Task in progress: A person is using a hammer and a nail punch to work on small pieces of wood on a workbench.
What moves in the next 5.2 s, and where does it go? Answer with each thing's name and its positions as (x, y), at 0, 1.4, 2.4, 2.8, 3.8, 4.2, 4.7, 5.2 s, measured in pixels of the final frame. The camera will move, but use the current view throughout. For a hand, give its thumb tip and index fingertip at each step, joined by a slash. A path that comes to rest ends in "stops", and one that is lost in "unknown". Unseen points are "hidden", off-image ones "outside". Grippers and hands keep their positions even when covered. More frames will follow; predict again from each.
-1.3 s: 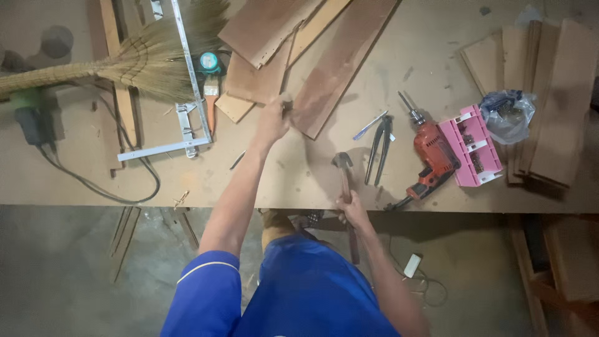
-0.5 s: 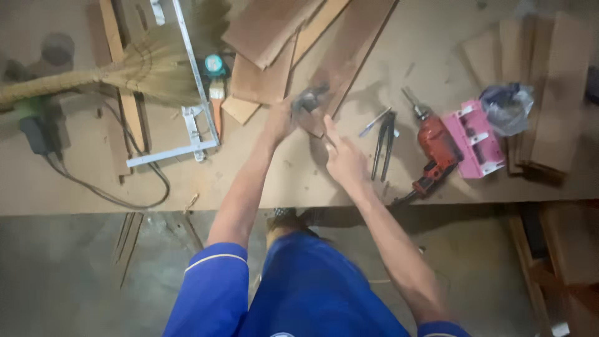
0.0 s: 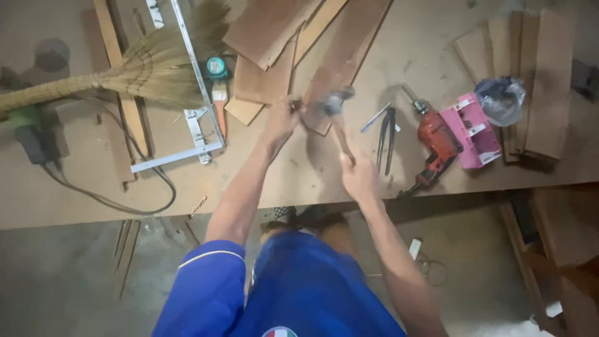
claw hammer with wooden handle: (342, 138) (339, 184) (334, 124) (338, 139) (331, 152) (335, 128) (333, 133) (335, 151)
chisel-like punch with wooden handle: (294, 107) (292, 110) (296, 112) (292, 112) (292, 117) (295, 115) (296, 117) (284, 122)
left hand: (304, 109)/(303, 105) (297, 115)/(298, 115) (304, 111)/(303, 106) (299, 113)/(301, 108) (298, 119)/(299, 115) (302, 117)/(301, 116) (303, 118)/(304, 117) (293, 123)/(291, 119)
right hand: (344, 157)/(347, 135) (339, 197)/(341, 177) (338, 142)/(335, 117) (340, 156)/(342, 137) (335, 161)/(334, 144) (339, 146)/(339, 129) (338, 151)/(337, 131) (337, 161)/(337, 145)

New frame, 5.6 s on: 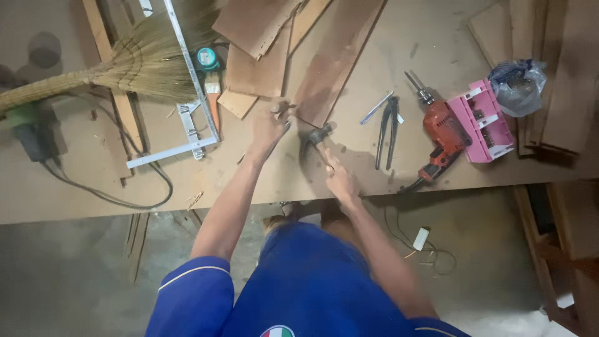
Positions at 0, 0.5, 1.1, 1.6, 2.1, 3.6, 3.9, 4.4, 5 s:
claw hammer with wooden handle: (327, 157) (327, 156) (328, 156) (328, 156) (327, 158) (333, 114) (324, 107) (327, 115) (326, 121)
chisel-like punch with wooden handle: (281, 110) (283, 108) (285, 104) (292, 112) (287, 104) (292, 97) (294, 102) stops
left hand: (291, 108)/(291, 107) (294, 111)/(292, 109) (294, 108)/(293, 105) (297, 112)/(296, 113) (294, 111)/(294, 106) (297, 105)/(295, 101) (307, 90)/(304, 77) (305, 100)/(303, 99) (303, 100)/(301, 101)
right hand: (332, 170)/(330, 150) (330, 169)/(328, 150) (332, 169)/(329, 151) (333, 171)/(329, 152) (334, 169)/(331, 152) (339, 132)/(340, 105) (333, 126)/(328, 99) (332, 129)/(330, 103) (328, 136)/(330, 108)

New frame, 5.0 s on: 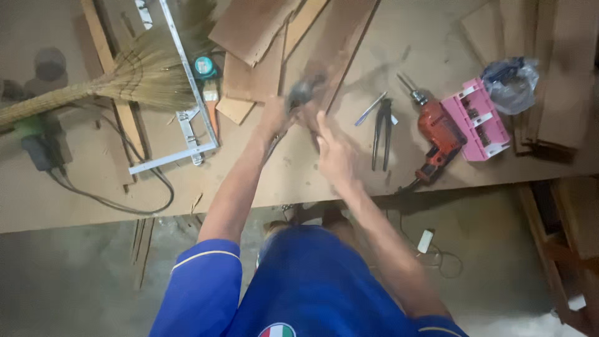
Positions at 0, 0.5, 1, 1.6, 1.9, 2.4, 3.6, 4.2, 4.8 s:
claw hammer with wooden handle: (317, 125) (323, 152) (325, 146) (324, 146) (324, 146) (320, 151) (318, 134) (329, 135) (324, 149)
chisel-like punch with wooden handle: (287, 110) (287, 112) (274, 121) (275, 119) (277, 118) (288, 109) (285, 112) (289, 110) (272, 130)
left hand: (297, 108)/(296, 109) (294, 113)/(294, 112) (283, 120)/(280, 114) (285, 118)/(285, 119) (287, 120)/(289, 118) (290, 113)/(291, 111) (286, 114)/(288, 114) (290, 116)/(289, 113) (278, 131)/(280, 124)
right hand: (320, 140)/(321, 113) (328, 158)/(325, 140) (329, 159)/(325, 147) (327, 156)/(325, 139) (328, 159)/(326, 138) (324, 157)/(324, 146) (323, 148)/(319, 131) (328, 148)/(331, 128) (327, 162)/(325, 142)

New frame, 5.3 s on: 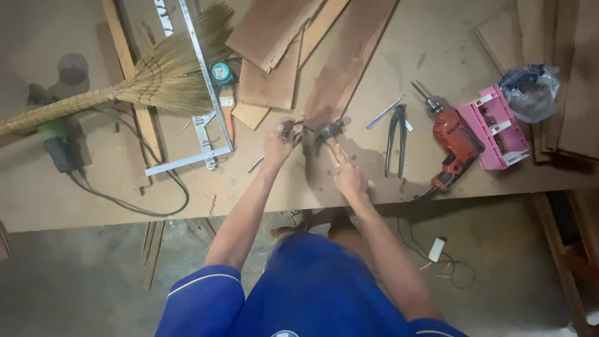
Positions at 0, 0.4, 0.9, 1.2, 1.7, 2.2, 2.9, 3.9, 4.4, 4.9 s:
claw hammer with wooden handle: (337, 152) (337, 152) (337, 153) (337, 154) (341, 146) (326, 132) (332, 138) (333, 142) (363, 167) (360, 158)
chisel-like punch with wooden handle: (290, 125) (298, 108) (301, 131) (302, 115) (302, 117) (300, 121) (300, 122) (297, 117) (278, 137) (312, 125)
left hand: (293, 129)/(296, 126) (304, 114)/(304, 112) (304, 134)/(304, 130) (305, 125)/(305, 116) (306, 122)/(307, 121) (306, 116)/(304, 120) (306, 120)/(305, 124) (302, 120)/(299, 125) (284, 131)/(280, 130) (322, 113)/(322, 126)
right hand: (341, 169)/(338, 145) (340, 169)/(338, 144) (341, 167)/(338, 145) (339, 172)/(339, 146) (344, 156)/(348, 135) (337, 151)/(335, 129) (340, 154)/(335, 132) (333, 155)/(333, 133) (368, 178)/(368, 155) (332, 150)/(329, 144)

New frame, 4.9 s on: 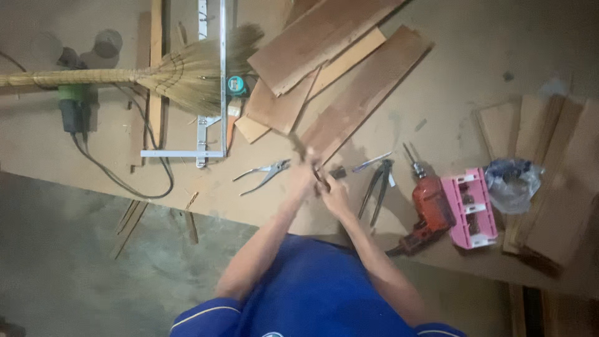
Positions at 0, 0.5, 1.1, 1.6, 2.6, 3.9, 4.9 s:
claw hammer with wooden handle: (335, 199) (354, 207) (354, 207) (354, 207) (354, 207) (340, 204) (343, 214)
chisel-like punch with wooden handle: (304, 155) (366, 146) (349, 151) (351, 166) (347, 165) (354, 149) (311, 120)
long reddish-brown wooden plank: (365, 96) (357, 100) (363, 98) (389, 91) (386, 91) (363, 105) (363, 105)
left hand: (315, 148)/(314, 158) (317, 163)/(288, 144) (303, 141)/(301, 142) (332, 132)/(336, 131) (328, 131)/(331, 120) (321, 153)/(324, 154) (307, 135)/(303, 120)
right hand: (319, 182)/(318, 176) (361, 168)/(366, 162) (344, 144)/(337, 147) (365, 126)/(362, 124) (351, 122)/(349, 118) (341, 214)/(348, 206) (347, 226)/(347, 217)

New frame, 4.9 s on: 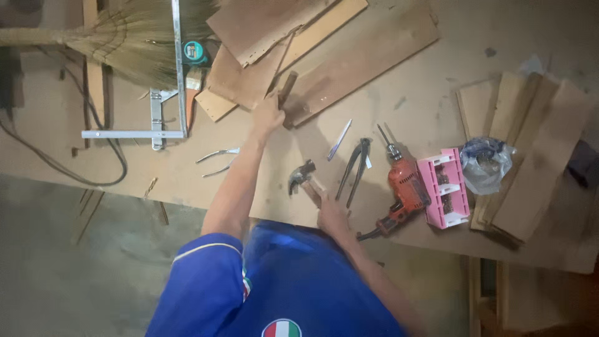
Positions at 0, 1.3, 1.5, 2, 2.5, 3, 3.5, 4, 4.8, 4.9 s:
claw hammer with wooden handle: (318, 199) (312, 203) (314, 205) (316, 208) (318, 211) (321, 213) (329, 223) (348, 229) (362, 232) (374, 229)
chisel-like punch with wooden handle: (285, 94) (293, 112) (301, 118) (306, 121) (302, 121) (298, 125) (307, 127) (304, 119) (300, 125) (300, 126)
left hand: (281, 111)/(276, 94) (301, 112)/(302, 112) (307, 121)/(305, 120) (306, 127)/(307, 124) (307, 128)/(303, 123) (303, 131)/(303, 129) (314, 133)/(311, 127) (308, 123)/(302, 117) (302, 127)/(301, 125) (303, 128)/(303, 126)
right hand: (322, 209)/(322, 199) (319, 213)/(329, 199) (318, 214)/(327, 202) (317, 213)/(326, 200) (316, 215)/(324, 198) (314, 214)/(323, 200) (320, 220)/(327, 211) (342, 227)/(339, 220) (347, 224)/(342, 220) (353, 217)/(346, 219)

